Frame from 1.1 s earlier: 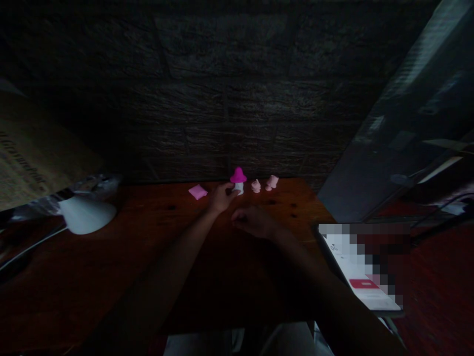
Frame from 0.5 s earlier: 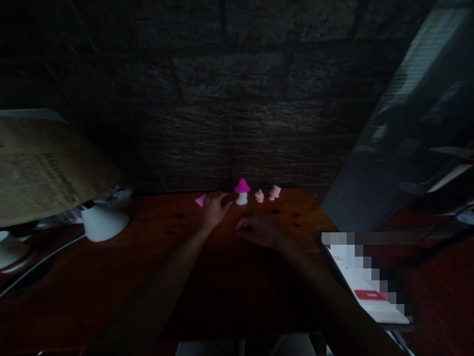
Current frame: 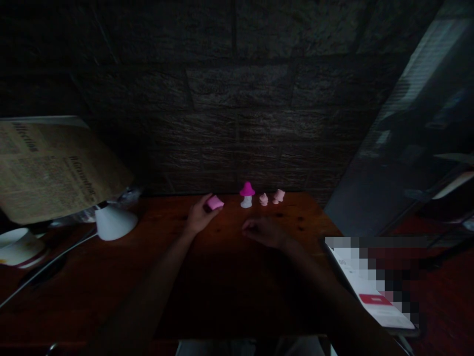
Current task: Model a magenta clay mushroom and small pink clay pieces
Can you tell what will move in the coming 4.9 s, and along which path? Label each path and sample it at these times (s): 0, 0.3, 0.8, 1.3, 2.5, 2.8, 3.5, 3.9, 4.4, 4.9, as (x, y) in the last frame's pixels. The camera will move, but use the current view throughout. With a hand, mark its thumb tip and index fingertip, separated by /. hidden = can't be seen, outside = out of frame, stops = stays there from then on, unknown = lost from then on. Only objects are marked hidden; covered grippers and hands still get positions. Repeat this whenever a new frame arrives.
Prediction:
flat pink clay piece: (215, 203) (235, 209) (232, 223) (216, 214) (217, 219) (221, 216) (235, 221) stops
left hand: (220, 208)/(214, 194) (239, 219)/(238, 198) (240, 214)/(246, 213) (224, 200)/(220, 207) (234, 219)/(221, 224) (238, 219)/(226, 222) (237, 229)/(237, 229) (237, 228)/(237, 230) (243, 231)/(242, 230) (237, 229)/(237, 232)
right hand: (243, 233)/(241, 233) (243, 211)/(240, 218) (235, 227)/(236, 231) (236, 224)/(239, 233) (241, 226)/(234, 209) (240, 218)/(234, 207) (230, 227)/(231, 219) (229, 228)/(230, 213) stops

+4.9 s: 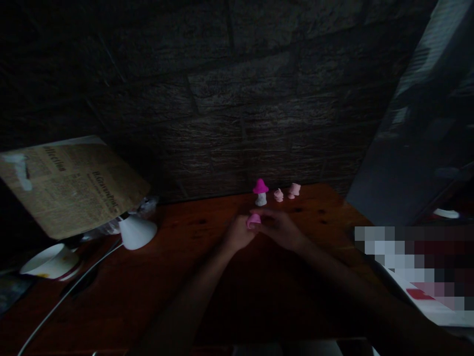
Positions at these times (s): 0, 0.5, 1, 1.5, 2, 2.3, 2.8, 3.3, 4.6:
flat pink clay piece: (254, 220) (262, 222) (261, 224) (263, 229) (264, 229) (264, 230) (263, 227) stops
left hand: (256, 228)/(256, 231) (263, 226)/(260, 237) (272, 232)/(271, 231) (274, 233)/(268, 234) (275, 233)/(268, 227) (275, 235)/(271, 228) (270, 231)/(268, 226) (274, 233)/(268, 227) (273, 227)/(267, 240)
right hand: (250, 225)/(248, 214) (252, 226)/(252, 212) (258, 215)/(259, 223) (260, 210)/(261, 223) (260, 211)/(265, 227) (260, 212)/(266, 226) (259, 209)/(265, 227) (258, 212)/(270, 229) (259, 211)/(261, 231)

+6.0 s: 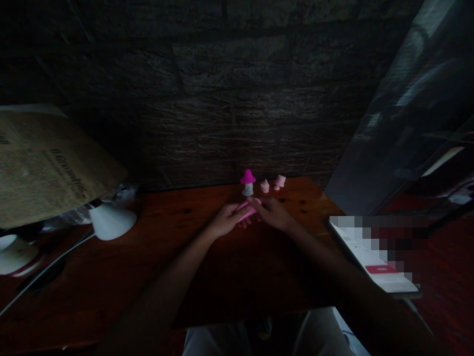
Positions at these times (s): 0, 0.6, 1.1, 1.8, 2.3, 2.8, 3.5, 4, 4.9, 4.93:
flat pink clay piece: (247, 208) (250, 205) (251, 202) (250, 204) (250, 203) (252, 199) (252, 199) (250, 200) (245, 200) (245, 201)
left hand: (252, 207)/(252, 217) (255, 212)/(252, 220) (252, 210)/(251, 210) (253, 212)/(250, 211) (252, 210)/(250, 211) (251, 209)/(252, 210) (247, 204)/(248, 209) (243, 196)/(248, 207) (242, 195)/(244, 202) (242, 196)/(244, 200)
right hand: (246, 199)/(251, 216) (246, 201)/(248, 213) (246, 203)/(246, 204) (247, 202)/(246, 203) (247, 201)/(246, 204) (249, 197)/(248, 199) (251, 193)/(250, 198) (248, 194)/(247, 198) (247, 200)/(241, 197) (247, 199)/(242, 196)

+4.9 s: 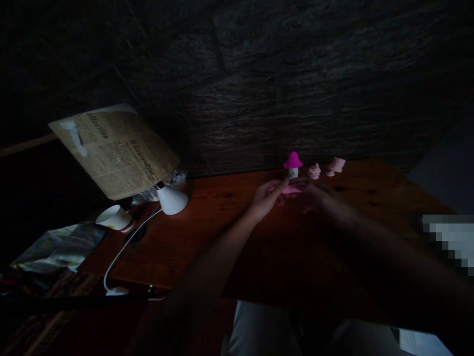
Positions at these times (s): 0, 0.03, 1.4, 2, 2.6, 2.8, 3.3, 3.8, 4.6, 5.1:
magenta-capped clay mushroom: (293, 164) (293, 164) (293, 164) (293, 164) (293, 164) (293, 164) (284, 166) (285, 178) (291, 184) (295, 185)
flat pink clay piece: (292, 189) (291, 190) (285, 192) (285, 194) (282, 210) (286, 210) (295, 211) (307, 222) stops
left hand: (288, 184)/(289, 191) (289, 184)/(289, 189) (283, 180)/(284, 183) (286, 183)/(287, 187) (275, 177)/(273, 179) (289, 181)/(278, 168) (289, 181)/(278, 164) (288, 193)/(281, 178) (297, 193)/(292, 178) (300, 195)/(295, 179)
right hand: (295, 189)/(286, 185) (295, 188)/(287, 184) (286, 200)/(293, 207) (285, 205)/(290, 209) (289, 218)/(292, 220) (287, 216)/(298, 220) (303, 218)/(306, 221) (310, 220)/(306, 219) (306, 184)/(306, 186) (297, 178)/(294, 175)

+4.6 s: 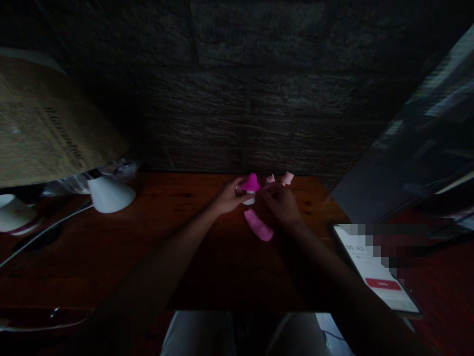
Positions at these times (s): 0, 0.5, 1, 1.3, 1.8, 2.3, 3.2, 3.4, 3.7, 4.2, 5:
magenta-capped clay mushroom: (250, 187) (253, 188) (253, 187) (253, 189) (253, 189) (250, 181) (255, 173) stops
left hand: (254, 196)/(252, 182) (256, 198)/(255, 183) (256, 195)/(255, 189) (256, 198)/(254, 189) (256, 201)/(252, 189) (251, 194)/(244, 179) (258, 187)/(252, 167) (257, 187)/(252, 166) (257, 187)/(252, 165) (251, 195)/(249, 181) (236, 176)/(242, 182)
right hand: (262, 189)/(262, 190) (255, 182)/(254, 179) (255, 183)/(254, 177) (255, 185)/(252, 180) (254, 187)/(253, 181) (267, 180)/(262, 187) (251, 202)/(253, 211) (252, 202)/(254, 210) (252, 202)/(254, 211) (251, 205)/(249, 208) (245, 214)/(245, 211)

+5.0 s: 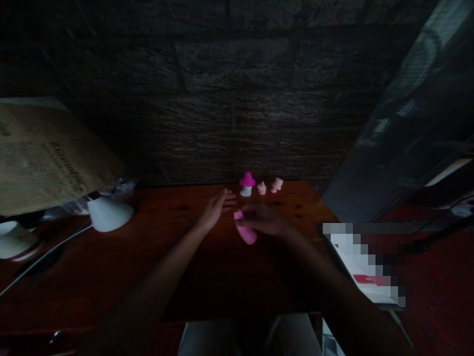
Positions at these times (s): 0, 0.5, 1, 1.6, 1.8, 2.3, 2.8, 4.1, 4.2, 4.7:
flat pink clay piece: (244, 228) (237, 219) (240, 213) (245, 216) (247, 211) (247, 210) (240, 209) (235, 212) stops
left hand: (227, 189)/(234, 193) (246, 218)/(249, 222) (247, 218)/(250, 216) (250, 220)/(254, 219) (251, 223)/(250, 224) (249, 220)/(247, 219) (246, 217)/(244, 209) (241, 217)/(241, 204) (242, 218)/(243, 205) (243, 218)/(244, 210)
right hand: (236, 224)/(237, 221) (242, 202)/(240, 209) (245, 199)/(242, 204) (243, 200)/(243, 206) (247, 195)/(246, 202) (245, 197)/(246, 199) (239, 211)/(237, 204) (239, 211)/(239, 213) (240, 209)/(241, 214) (238, 206)/(241, 215)

